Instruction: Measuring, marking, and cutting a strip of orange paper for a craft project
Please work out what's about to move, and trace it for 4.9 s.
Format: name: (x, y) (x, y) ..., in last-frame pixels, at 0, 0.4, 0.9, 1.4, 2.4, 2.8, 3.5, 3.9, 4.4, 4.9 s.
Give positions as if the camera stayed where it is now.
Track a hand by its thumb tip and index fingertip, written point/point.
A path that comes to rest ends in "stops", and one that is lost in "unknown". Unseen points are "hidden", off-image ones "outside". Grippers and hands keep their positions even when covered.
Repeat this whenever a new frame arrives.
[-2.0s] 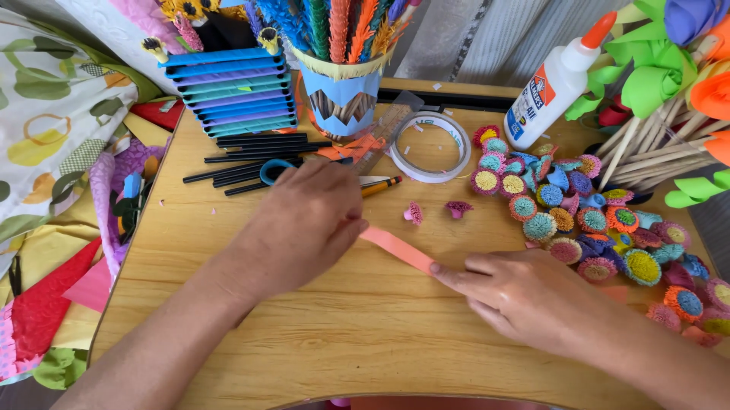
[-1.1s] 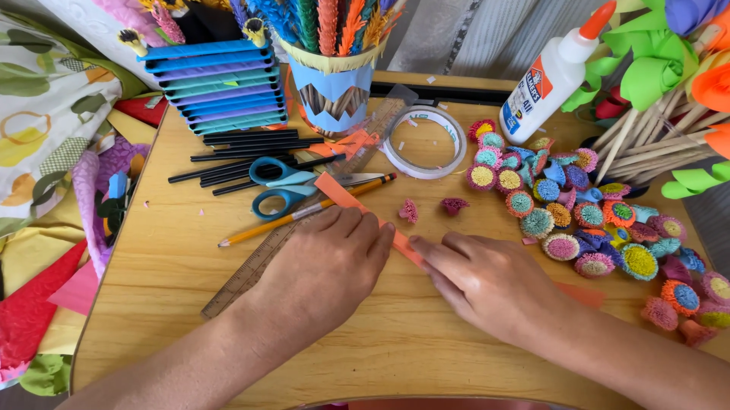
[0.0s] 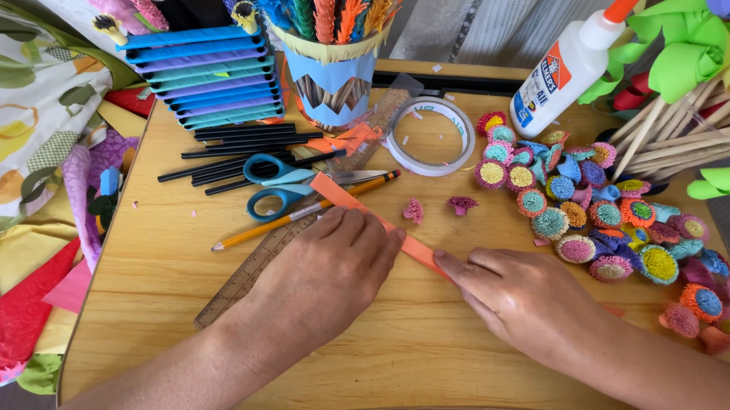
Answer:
orange paper strip: (421, 253) (419, 253) (419, 252) (419, 247) (413, 252) (412, 252) (412, 250) (421, 256) (439, 282) (487, 233)
left hand: (373, 252)/(395, 229) (378, 248)/(392, 230) (377, 248)/(396, 228) (405, 273)/(415, 247) (367, 254)/(386, 230) (370, 255)/(384, 235) (373, 251)/(381, 241) (389, 230)/(393, 227) (432, 245)/(417, 254) (480, 254)/(487, 251)
right hand: (463, 282)/(440, 259) (462, 283)/(440, 262) (478, 288)/(442, 260) (460, 284)/(429, 253) (484, 290)/(441, 262) (460, 287)/(439, 267) (455, 278)/(437, 260) (449, 269)/(438, 263) (441, 284)/(435, 275) (488, 248)/(492, 235)

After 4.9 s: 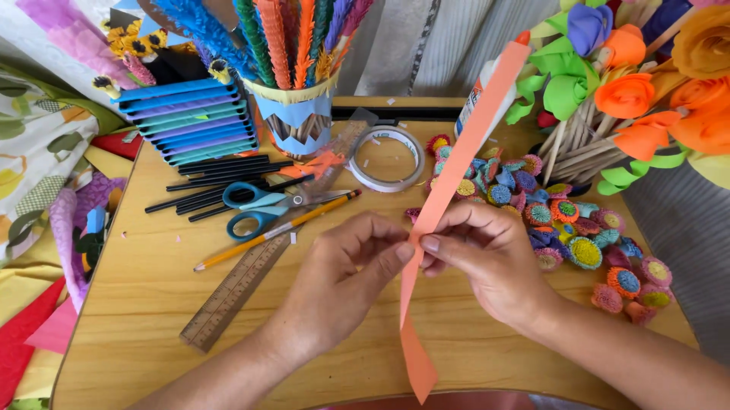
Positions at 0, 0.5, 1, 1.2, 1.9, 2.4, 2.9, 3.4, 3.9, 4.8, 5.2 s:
orange paper strip: (420, 231) (414, 232) (417, 237) (415, 238) (410, 241) (406, 246) (415, 237) (409, 234) stops
left hand: (410, 246)/(419, 244) (410, 263)/(413, 260) (412, 270)/(409, 272) (414, 267)/(406, 272) (403, 249)/(406, 261) (396, 255)/(391, 271) (410, 253)/(405, 272) (404, 251)/(412, 264) (406, 253)/(404, 276) (404, 256)/(400, 279) (409, 260)/(403, 280)
right hand: (425, 244)/(428, 234) (430, 238)/(411, 227) (439, 233)/(416, 220) (429, 231)/(411, 218) (423, 245)/(400, 226) (411, 255)/(396, 234) (424, 229)/(416, 218) (411, 250)/(409, 223) (417, 243)/(414, 216) (413, 246)/(412, 222) (414, 247)/(409, 223)

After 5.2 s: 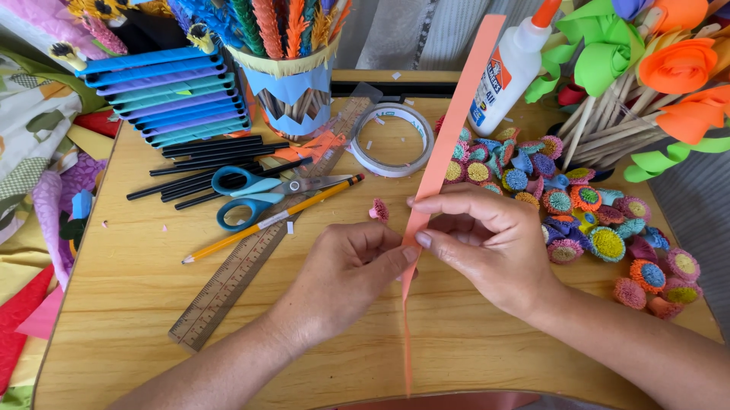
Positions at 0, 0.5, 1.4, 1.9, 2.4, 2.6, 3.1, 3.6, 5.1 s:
orange paper strip: (419, 218) (419, 218) (420, 216) (427, 200) (430, 198) (430, 198) (440, 186) (441, 184) (439, 179)
right hand: (421, 236)/(416, 210) (420, 235)/(416, 212) (423, 237)/(418, 206) (414, 243)/(409, 229) (416, 239)/(411, 224) (417, 236)/(413, 224) (428, 224)/(426, 205) (426, 228)/(424, 207) (421, 240)/(417, 217)

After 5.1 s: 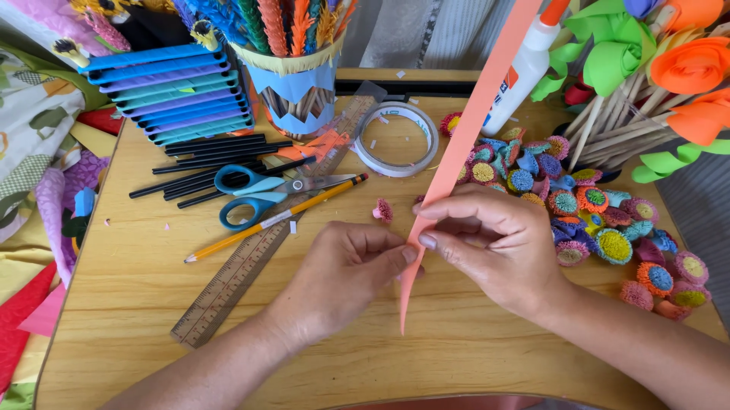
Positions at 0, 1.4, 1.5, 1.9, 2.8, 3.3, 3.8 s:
orange paper strip: (445, 178) (444, 163) (444, 164) (451, 158) (463, 144) (476, 131) (478, 132)
left hand: (417, 251)/(421, 270) (417, 247)/(413, 272) (418, 246)/(414, 271) (420, 246)/(407, 281) (418, 248)/(394, 283) (422, 251)/(404, 281) (424, 258)/(420, 282)
right hand: (426, 239)/(422, 216) (423, 245)/(423, 191) (423, 244)/(424, 190) (428, 236)/(431, 184) (437, 222)/(442, 172) (446, 207)/(455, 154) (453, 206)/(461, 155)

